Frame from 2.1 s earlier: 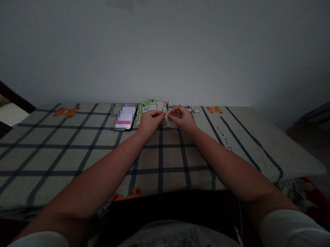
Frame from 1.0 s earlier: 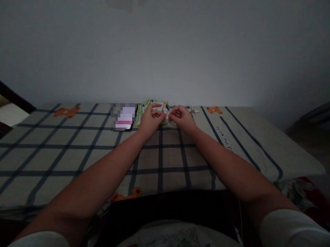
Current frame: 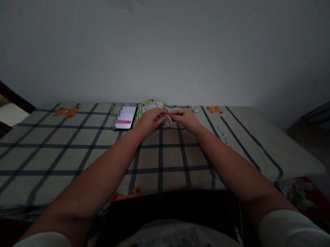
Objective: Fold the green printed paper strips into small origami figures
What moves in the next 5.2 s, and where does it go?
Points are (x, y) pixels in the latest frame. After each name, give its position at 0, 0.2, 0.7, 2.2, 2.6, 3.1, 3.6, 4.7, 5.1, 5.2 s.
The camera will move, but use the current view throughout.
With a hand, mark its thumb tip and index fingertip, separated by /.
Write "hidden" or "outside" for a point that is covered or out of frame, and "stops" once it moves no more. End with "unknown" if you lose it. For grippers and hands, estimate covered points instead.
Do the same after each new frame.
green printed origami figure: (169, 119) (169, 119) (169, 117) (168, 115) (167, 115) (168, 113) (168, 111) (167, 114) stops
left hand: (167, 119)/(169, 116) (167, 118)/(168, 116) (167, 116)/(166, 116) (168, 113)/(166, 115) (166, 114)/(164, 115) (164, 116)/(166, 117) (165, 109)/(164, 109) (170, 115)/(169, 118) stops
right hand: (169, 117)/(167, 116) (170, 116)/(167, 115) (169, 118)/(168, 115) (168, 113)/(169, 114) (167, 113)/(171, 111) (167, 115)/(170, 110) (169, 112)/(170, 110) (170, 114)/(171, 113) stops

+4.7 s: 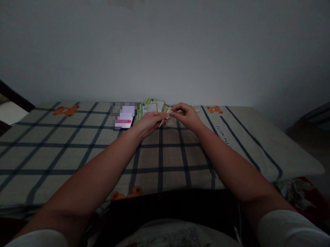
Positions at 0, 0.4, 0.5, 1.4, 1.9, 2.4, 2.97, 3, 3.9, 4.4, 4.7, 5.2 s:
left hand: (171, 114)/(169, 117) (171, 116)/(169, 118) (171, 116)/(169, 117) (170, 114)/(169, 116) (166, 109)/(166, 110) (169, 114)/(169, 110) (169, 114)/(169, 111) (169, 114)/(169, 111) (167, 113)/(166, 111) (167, 115)/(167, 111) (168, 114)/(168, 113) (167, 113)/(167, 114)
right hand: (170, 113)/(171, 112) (172, 114)/(172, 115) (172, 114)/(172, 115) (172, 113)/(173, 114) (167, 116)/(164, 114) (170, 111)/(168, 114) (169, 111)/(169, 114) (169, 111)/(169, 113) (168, 113)/(168, 110) (168, 115)/(166, 111) (169, 115)/(166, 113) (169, 113)/(169, 114)

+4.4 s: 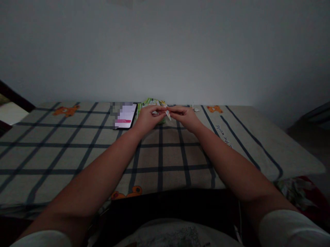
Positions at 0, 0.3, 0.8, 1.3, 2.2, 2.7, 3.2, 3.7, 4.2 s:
left hand: (167, 115)/(167, 111) (168, 114)/(168, 113) (166, 112)/(167, 113) (165, 114)/(163, 116) (166, 113)/(167, 114) stops

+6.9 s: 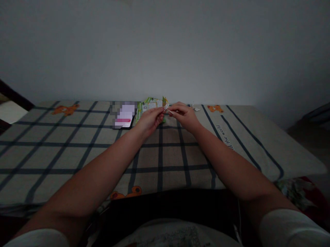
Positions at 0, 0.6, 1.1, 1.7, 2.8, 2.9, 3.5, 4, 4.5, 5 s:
left hand: (165, 108)/(164, 110) (165, 109)/(164, 110) (167, 110)/(165, 112) (168, 110)/(165, 107) (166, 114)/(164, 116) (165, 114)/(164, 116) (167, 114)/(165, 119) (168, 117)/(173, 116) (168, 110)/(166, 111) (163, 112)/(165, 114)
right hand: (168, 113)/(167, 112) (168, 115)/(167, 115) (167, 114)/(169, 114) (167, 111)/(173, 110) (168, 112)/(172, 106) (168, 112)/(172, 106) (168, 111)/(175, 106) (170, 109)/(177, 108) (171, 113)/(171, 113) (169, 112)/(171, 110)

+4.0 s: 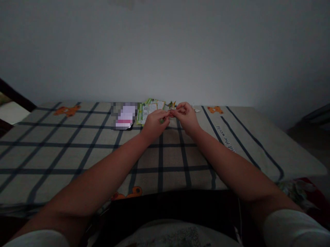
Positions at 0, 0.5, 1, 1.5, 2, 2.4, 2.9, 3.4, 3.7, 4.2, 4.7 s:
left hand: (169, 118)/(173, 117) (168, 112)/(167, 112) (164, 113)/(166, 115) (164, 112)/(166, 114) (166, 110)/(165, 112) (168, 109)/(165, 112) (166, 109)/(165, 111) (165, 109)/(165, 109) (165, 110)/(166, 109) (162, 108)/(163, 109) (169, 114)/(165, 111)
right hand: (170, 110)/(178, 109) (172, 114)/(172, 114) (170, 114)/(172, 112) (169, 111)/(170, 112) (171, 109)/(171, 113) (174, 106)/(174, 110) (171, 108)/(170, 111) (174, 108)/(173, 107) (173, 108)/(171, 108) (172, 108)/(171, 110) (172, 108)/(172, 112)

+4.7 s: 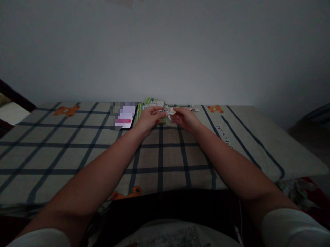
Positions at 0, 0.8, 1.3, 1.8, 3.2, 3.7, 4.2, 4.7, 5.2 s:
green printed origami figure: (169, 112) (167, 114) (167, 111) (168, 111) (190, 103) (203, 106) (204, 111) (202, 111) (193, 107)
left hand: (169, 113)/(165, 111) (164, 109)/(165, 110) (169, 113)/(166, 110) (169, 115)/(169, 111) (183, 104)/(182, 107) (196, 102)/(200, 105) (198, 113)/(200, 114) (196, 111)/(198, 114) (177, 106)/(180, 106)
right hand: (172, 108)/(172, 111) (170, 110)/(171, 112) (170, 111)/(169, 111) (173, 111)/(171, 112) (195, 99)/(194, 100) (208, 104)/(209, 101) unknown

